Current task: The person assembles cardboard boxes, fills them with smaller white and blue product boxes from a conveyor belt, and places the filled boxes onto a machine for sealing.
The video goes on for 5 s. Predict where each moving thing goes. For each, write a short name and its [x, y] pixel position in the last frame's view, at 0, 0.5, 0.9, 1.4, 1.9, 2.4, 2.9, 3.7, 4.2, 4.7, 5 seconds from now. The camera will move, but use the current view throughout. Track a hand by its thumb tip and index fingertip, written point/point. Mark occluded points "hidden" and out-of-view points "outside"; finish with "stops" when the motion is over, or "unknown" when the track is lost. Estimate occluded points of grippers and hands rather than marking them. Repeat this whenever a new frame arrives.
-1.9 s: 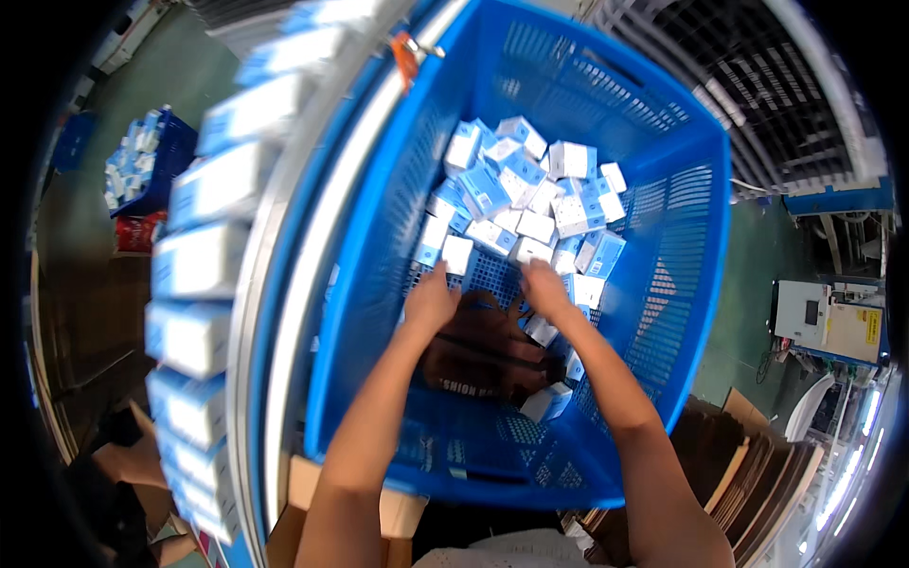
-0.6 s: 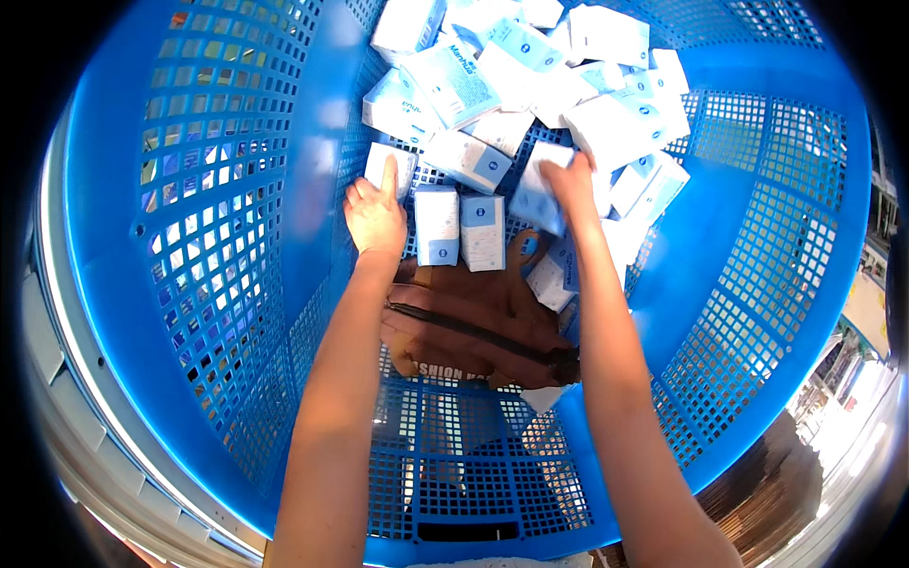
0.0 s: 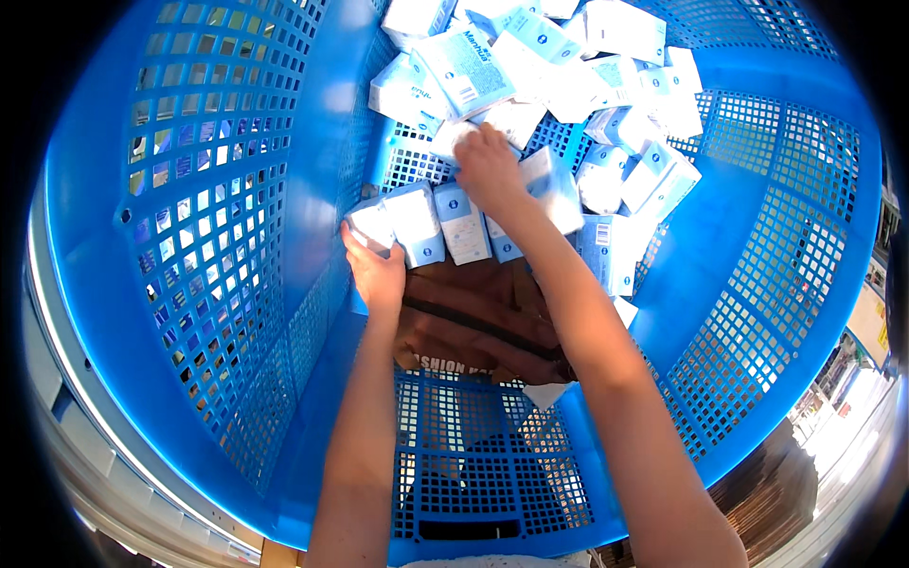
row of white and blue packs: [459, 223] [461, 225] [460, 226] [471, 221] [547, 501] outside [373, 479] [373, 482] [353, 549] stops
row of white and blue packs: hidden hidden hidden hidden hidden [125, 457] [125, 457] [125, 457] [207, 470] [224, 492] [239, 499]
left hand: [394, 248]/[343, 223] [392, 242]/[344, 226] [392, 240]/[345, 221] [409, 234]/[373, 206] [340, 540]/[201, 518] outside [380, 481]/[360, 480] [406, 502]/[403, 492] [240, 552]/[233, 541] [249, 549]/[241, 541] [254, 548]/[252, 538]
right hand: [469, 163]/[467, 153] [559, 248]/[571, 236] [530, 216]/[554, 200] [529, 233]/[549, 214] [717, 390]/[773, 322] outside [391, 484]/[378, 457] [395, 494]/[393, 484] [176, 543]/[173, 536] [210, 549]/[202, 541] [219, 540]/[202, 516]

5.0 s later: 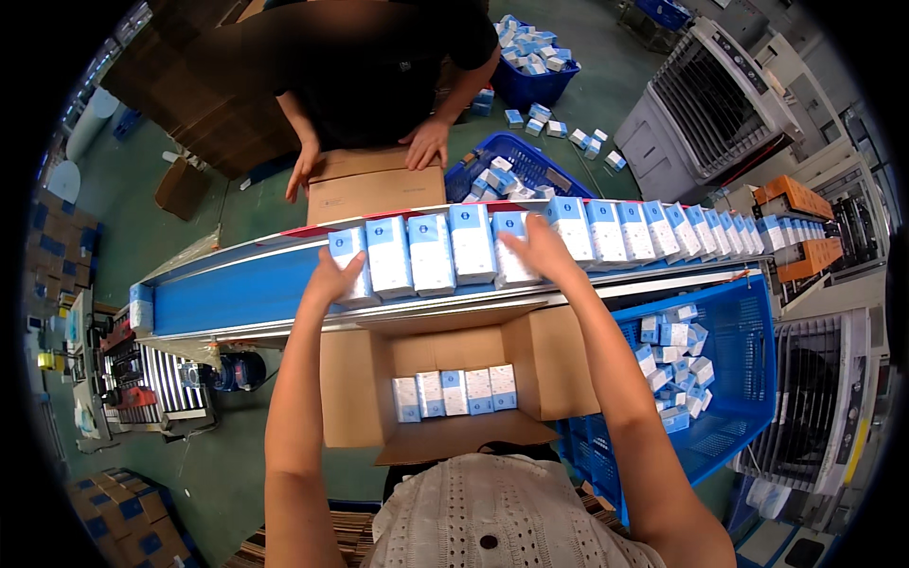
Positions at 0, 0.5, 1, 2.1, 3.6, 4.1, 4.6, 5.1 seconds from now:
row of white and blue packs: [430, 253] [450, 286] [452, 356] [458, 350] [458, 350] [458, 350] hidden hidden
row of white and blue packs: [633, 231] [633, 231] [633, 231] [461, 243] [461, 405] [467, 401] stops
row of white and blue packs: hidden hidden hidden [658, 231] [658, 231] [487, 239] [477, 322] [456, 350]
left hand: [365, 254]/[326, 248] [361, 328]/[303, 284] [420, 362]/[387, 346] [348, 249]/[337, 247] [424, 429]/[422, 421] [399, 228]/[366, 220] [385, 340]/[335, 306] [423, 358]/[395, 341]
right hand: [499, 237]/[525, 232] [533, 299]/[566, 259] [483, 347]/[497, 334] [537, 238]/[556, 238] [489, 370]/[486, 367] [554, 218]/[568, 218] [555, 305]/[582, 284] [487, 346]/[502, 341]

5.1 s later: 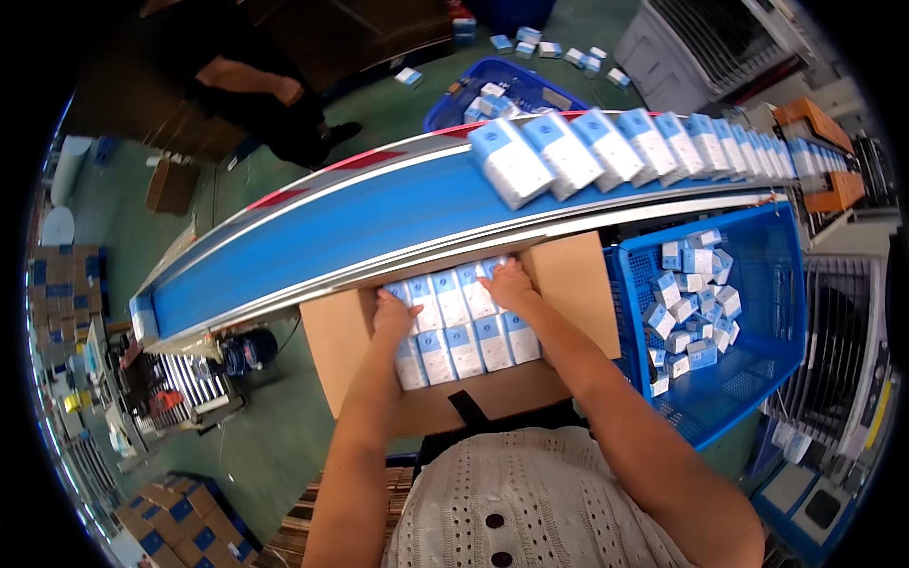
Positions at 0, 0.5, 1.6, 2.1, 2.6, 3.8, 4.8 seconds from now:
row of white and blue packs: [608, 149] [552, 156] [420, 372] stops
row of white and blue packs: hidden hidden hidden hidden [640, 299] [643, 301] [651, 281]
left hand: [418, 310]/[387, 297] [389, 200]/[382, 197] [466, 402]/[454, 389] [644, 293]/[655, 286] [638, 290]/[641, 272] [627, 273]/[628, 247] [633, 262]/[628, 238]
right hand: [483, 288]/[499, 280] [598, 125]/[613, 128] [646, 367]/[648, 369] [646, 340]/[643, 334] [644, 313]/[646, 314] [651, 335]/[658, 342] [664, 309]/[669, 315]

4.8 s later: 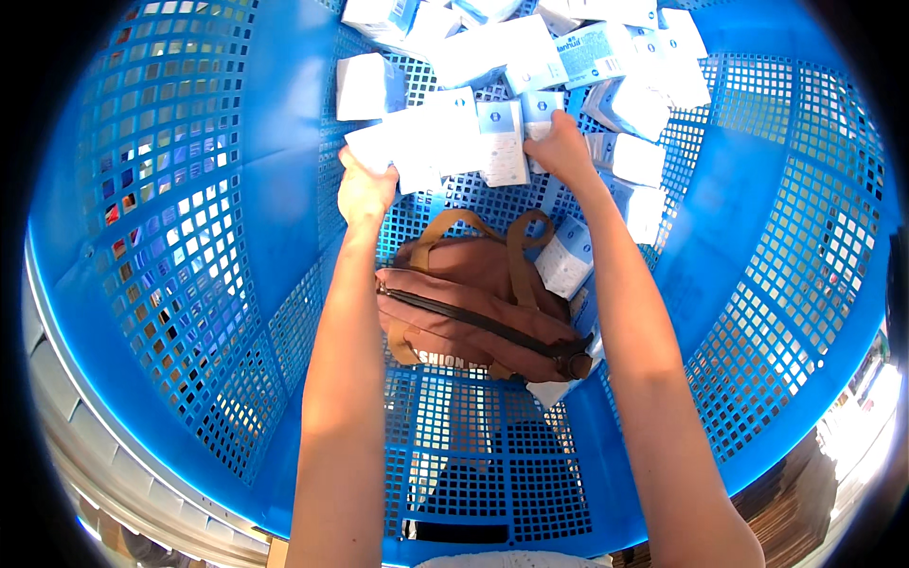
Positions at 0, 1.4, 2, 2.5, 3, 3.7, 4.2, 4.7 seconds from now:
row of white and blue packs: [454, 135] [317, 537] [332, 536] [328, 524] [328, 521] hidden hidden hidden
brown cardboard box: [344, 547] [344, 547] [344, 547] [354, 546] [354, 549] [376, 542] [412, 502] [420, 540]
left hand: [392, 168]/[345, 157] [341, 552]/[325, 557] [347, 547]/[325, 549] [346, 533]/[324, 526] outside/[385, 562] [386, 538]/[375, 537] [395, 508]/[400, 494] [421, 542]/[423, 530]
right hand: [530, 141]/[552, 129] [332, 534]/[324, 532] [328, 539]/[332, 534] [327, 540]/[331, 532] [375, 528]/[375, 526] [350, 531]/[353, 525] [338, 475]/[347, 459] [389, 538]/[398, 535]

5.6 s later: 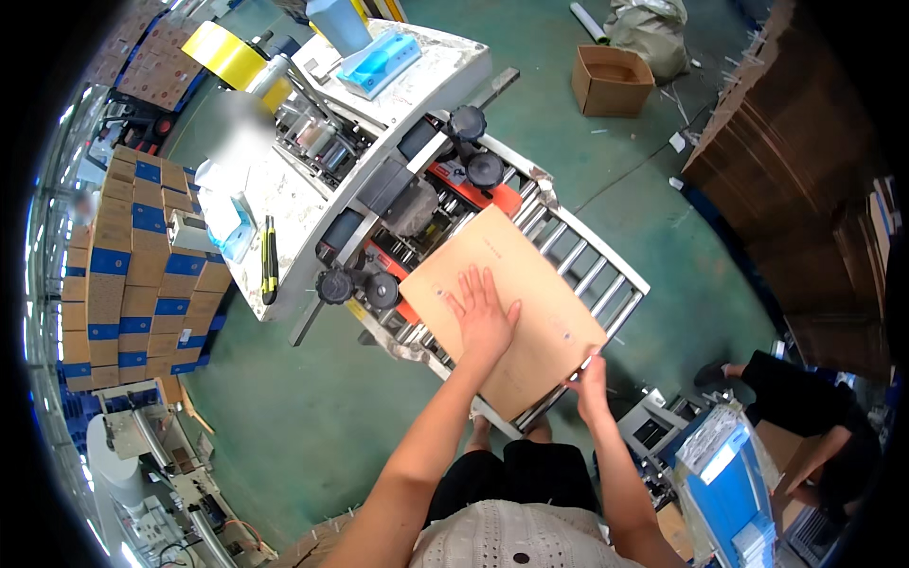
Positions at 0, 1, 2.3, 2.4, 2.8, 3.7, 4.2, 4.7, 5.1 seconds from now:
row of white and blue packs: hidden hidden hidden hidden hidden [759, 565] [761, 566] [754, 552] [748, 547]
brown cardboard box: hidden hidden hidden outside [684, 551] [655, 538] [637, 529] stops
left hand: [519, 299]/[487, 266] [530, 371]/[538, 356] outside outside outside outside outside [744, 556]/[760, 545] [748, 540]/[766, 525]
right hand: [581, 347]/[576, 341] outside unknown

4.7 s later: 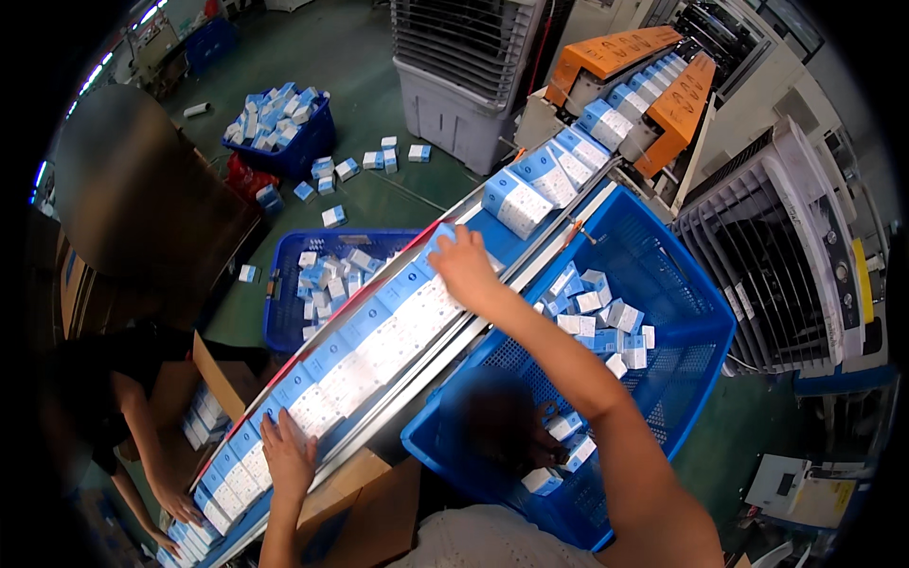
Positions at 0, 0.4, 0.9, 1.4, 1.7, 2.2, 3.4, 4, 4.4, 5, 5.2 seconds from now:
row of white and blue packs: [405, 305] [374, 343] [314, 402] [350, 364] [329, 378] [286, 427] [220, 554] stops
brown cardboard box: [362, 518] [362, 518] [362, 518] [362, 518] [362, 518] [362, 519] [407, 492] [366, 513] [381, 483] [397, 466] [386, 479]
left hand: [307, 441]/[281, 411] [282, 439]/[249, 418] [335, 423]/[307, 403] [311, 401]/[285, 384] [293, 433]/[277, 406] outside/[263, 566] outside outside outside/[313, 567] [292, 544]/[300, 539] [298, 548]/[293, 551]
right hand: [450, 264]/[443, 260] [435, 275]/[443, 263] [355, 365]/[356, 355] [440, 252]/[449, 248] [393, 286]/[402, 285] [344, 325]/[359, 315] [390, 550]/[391, 540] [364, 467]/[370, 448] outside [432, 464]/[442, 442] [404, 472]/[407, 454]

